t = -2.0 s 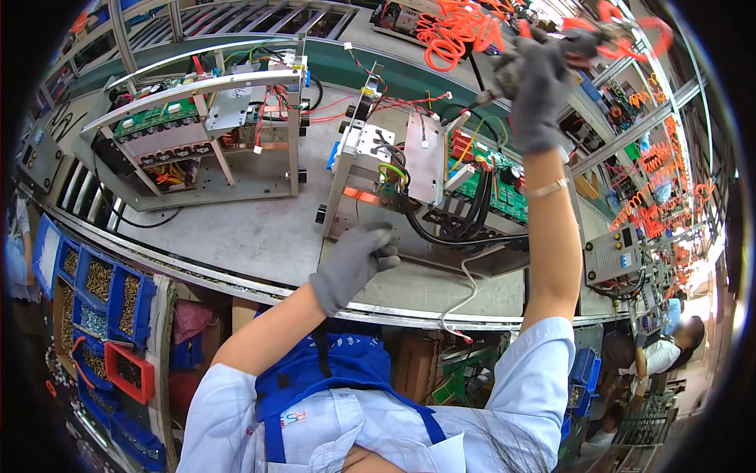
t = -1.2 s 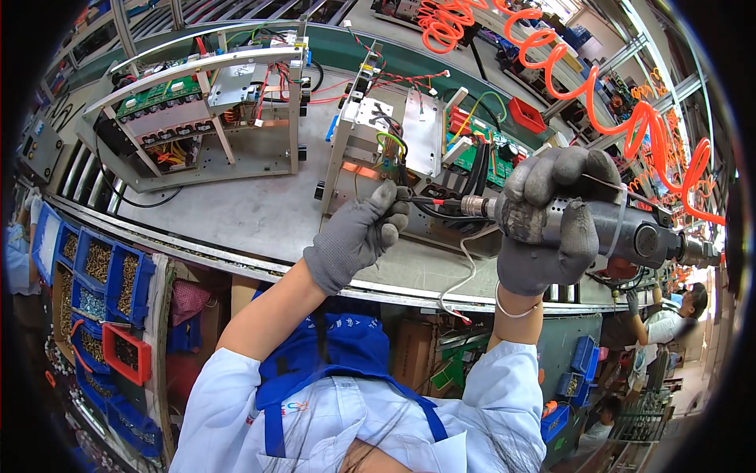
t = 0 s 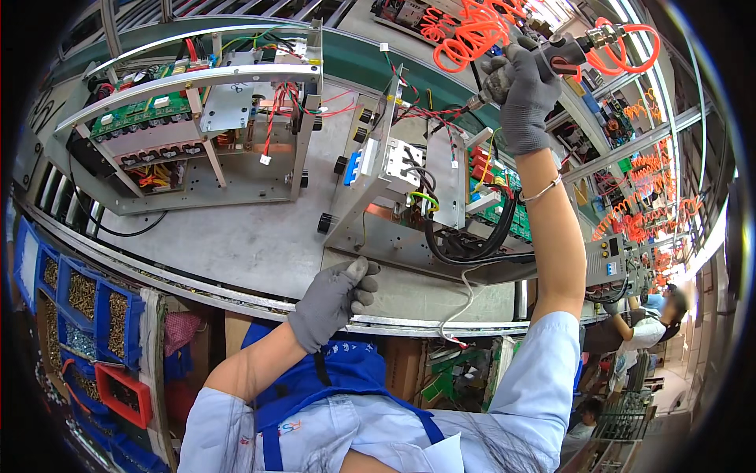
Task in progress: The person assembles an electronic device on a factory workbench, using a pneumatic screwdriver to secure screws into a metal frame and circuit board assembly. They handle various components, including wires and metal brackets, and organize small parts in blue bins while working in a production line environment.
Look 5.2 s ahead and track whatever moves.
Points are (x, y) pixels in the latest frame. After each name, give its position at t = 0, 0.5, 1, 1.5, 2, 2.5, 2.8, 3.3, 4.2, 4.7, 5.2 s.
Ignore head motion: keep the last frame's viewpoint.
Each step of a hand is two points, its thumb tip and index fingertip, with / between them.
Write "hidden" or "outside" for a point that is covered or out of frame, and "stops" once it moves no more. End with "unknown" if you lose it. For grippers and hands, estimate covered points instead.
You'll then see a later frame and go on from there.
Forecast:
pneumatic screwdriver: (532, 69) (516, 60) (624, 151) (612, 302) (592, 190) (570, 144) (567, 140) (607, 302) (574, 184) (547, 116) (536, 113)
left hand: (359, 266)/(373, 271) (370, 268)/(383, 271) (404, 241)/(420, 235) (421, 235)/(440, 248) (396, 245)/(412, 244) (389, 260)/(404, 261) (402, 256)/(411, 255) (415, 229)/(441, 242) (417, 234)/(428, 238) (432, 244)/(441, 244) (340, 228)/(343, 231)
right hand: (514, 47)/(515, 39) (499, 43)/(499, 38) (627, 117)/(606, 90) (621, 295)/(648, 236) (585, 165)/(588, 141) (553, 129)/(550, 107) (560, 125)/(552, 108) (619, 297)/(650, 235) (573, 160)/(571, 131) (527, 99)/(527, 79) (522, 94)/(512, 75)

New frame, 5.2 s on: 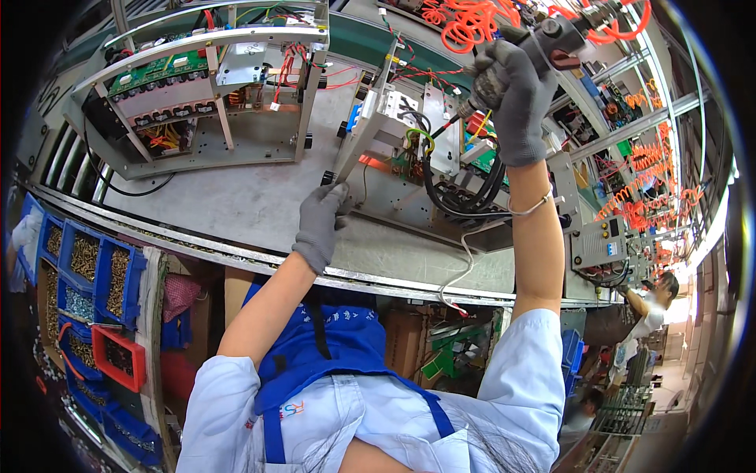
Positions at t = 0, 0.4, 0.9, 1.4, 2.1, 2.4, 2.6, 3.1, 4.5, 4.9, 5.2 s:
pneumatic screwdriver: (520, 64) (500, 59) (469, 60) (478, 168) (475, 245) hidden hidden hidden hidden hidden hidden
metal chassis with green circuit board and cables: (449, 166) (436, 164) (433, 159) (424, 157) (409, 163) (332, 126) stops
long silver metal rail: hidden hidden hidden hidden hidden hidden hidden hidden (139, 465) outside (121, 463)
long silver metal rail: hidden hidden hidden hidden hidden hidden hidden hidden (140, 458) (145, 471) (124, 465)
left hand: (342, 184)/(344, 190) (340, 187)/(324, 179) (331, 186)/(318, 177) (318, 179)/(306, 169) (301, 187)/(287, 182) (283, 231)/(283, 215) (206, 263)/(207, 255) (84, 360)/(95, 369) outside outside outside
right hand: (504, 47)/(497, 34) (495, 39)/(491, 38) (474, 28)/(470, 26) (658, 102)/(643, 98) (466, 256)/(477, 252) (423, 285)/(429, 261) (380, 291)/(382, 274) (295, 310)/(284, 282) (260, 301)/(248, 284) (262, 303)/(248, 287) (244, 318)/(226, 299)

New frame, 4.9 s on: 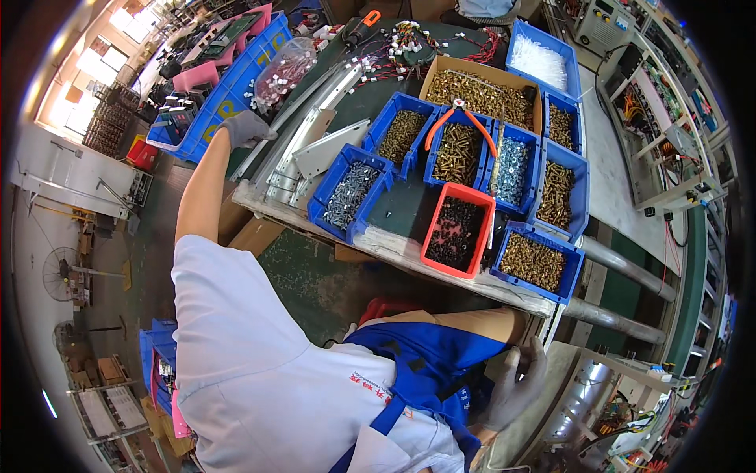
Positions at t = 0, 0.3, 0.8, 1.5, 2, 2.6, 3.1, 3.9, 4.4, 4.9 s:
long silver metal rail: (293, 109) (330, 94) (602, 281) (610, 338) outside (655, 430) (655, 421) (671, 403) stops
long silver metal rail: (297, 112) (319, 96) (584, 273) (548, 369) stops
left hand: (273, 132)/(268, 134) (298, 130)/(310, 134) (544, 396)/(553, 392) (579, 409)/(584, 395) unknown
right hand: (517, 354)/(532, 341) (516, 343)/(535, 326) (527, 394)/(555, 392) (532, 443)/(548, 445) (594, 416)/(612, 427) (620, 380)/(635, 381) (628, 376)/(634, 381) (558, 427)/(585, 426) (582, 374)/(614, 365) (563, 397)/(591, 392)

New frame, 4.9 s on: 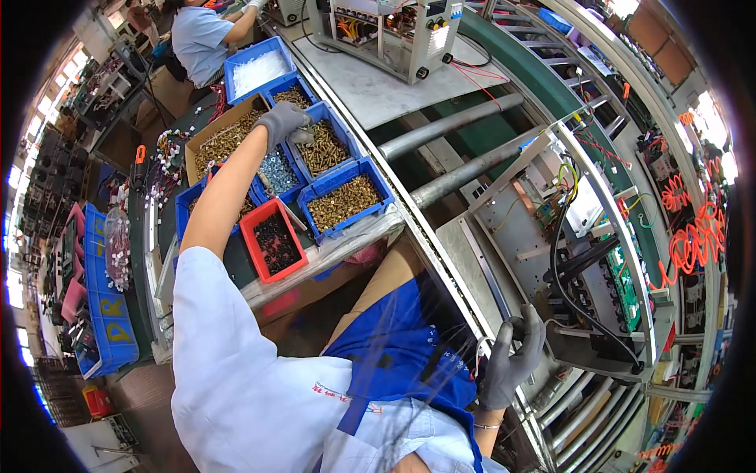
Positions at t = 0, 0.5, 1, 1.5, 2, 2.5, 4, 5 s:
left hand: (308, 120)/(310, 122) (292, 109)/(300, 106) (509, 301)/(517, 279) (564, 345)/(564, 339) (555, 312)/(563, 313) (597, 279)/(593, 299) (597, 237)/(613, 201) (601, 235)/(614, 201)
right hand: (510, 328)/(530, 305) (514, 331)/(531, 309) (509, 321)/(522, 296) (607, 365)/(613, 359) (641, 337)/(649, 343) (643, 335)/(659, 337) (616, 253)/(621, 249) (615, 239)/(637, 236)

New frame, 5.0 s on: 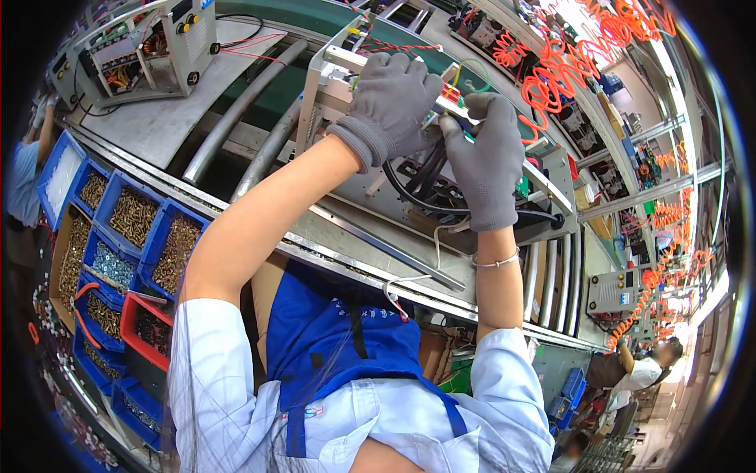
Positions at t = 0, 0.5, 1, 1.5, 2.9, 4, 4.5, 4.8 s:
pneumatic screwdriver: (487, 276) (487, 276) (508, 272) hidden (585, 324) (600, 333) (647, 318) (674, 255)
long silver metal rail: (455, 111) (479, 129) (462, 118) (462, 118) (462, 118) (462, 118) (462, 118) (453, 123)
left hand: (431, 124)/(428, 84) (413, 113)/(450, 69) (102, 288)/(98, 278) (162, 333)/(155, 329) (128, 320)/(130, 320) (450, 230)/(461, 246) (538, 214)/(530, 245) (563, 202)/(575, 178)
right hand: (448, 119)/(473, 103) (542, 258)/(554, 251) (504, 266)/(504, 269) (573, 282)/(575, 274) (572, 332)/(599, 311) (577, 341)/(618, 316) (634, 328)/(660, 298) (666, 221)/(675, 207)

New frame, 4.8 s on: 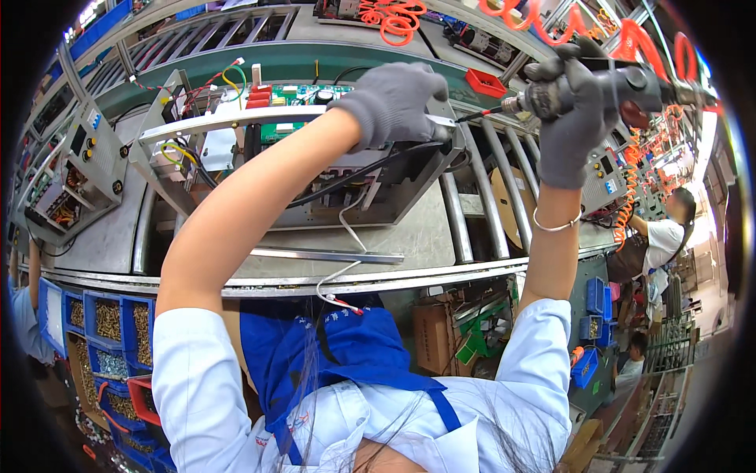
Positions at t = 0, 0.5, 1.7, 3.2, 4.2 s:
pneumatic screwdriver: (585, 95) (554, 45) (435, 317) (447, 287) (316, 130)
left hand: (437, 123)/(441, 90) (431, 144)/(446, 118) (261, 279)/(263, 261) (285, 237)/(302, 239) (197, 96)/(213, 91)
right hand: (573, 68)/(578, 45) (538, 27)/(529, 14) (413, 324)/(473, 274) (448, 310)/(474, 240) (355, 129)/(313, 29)

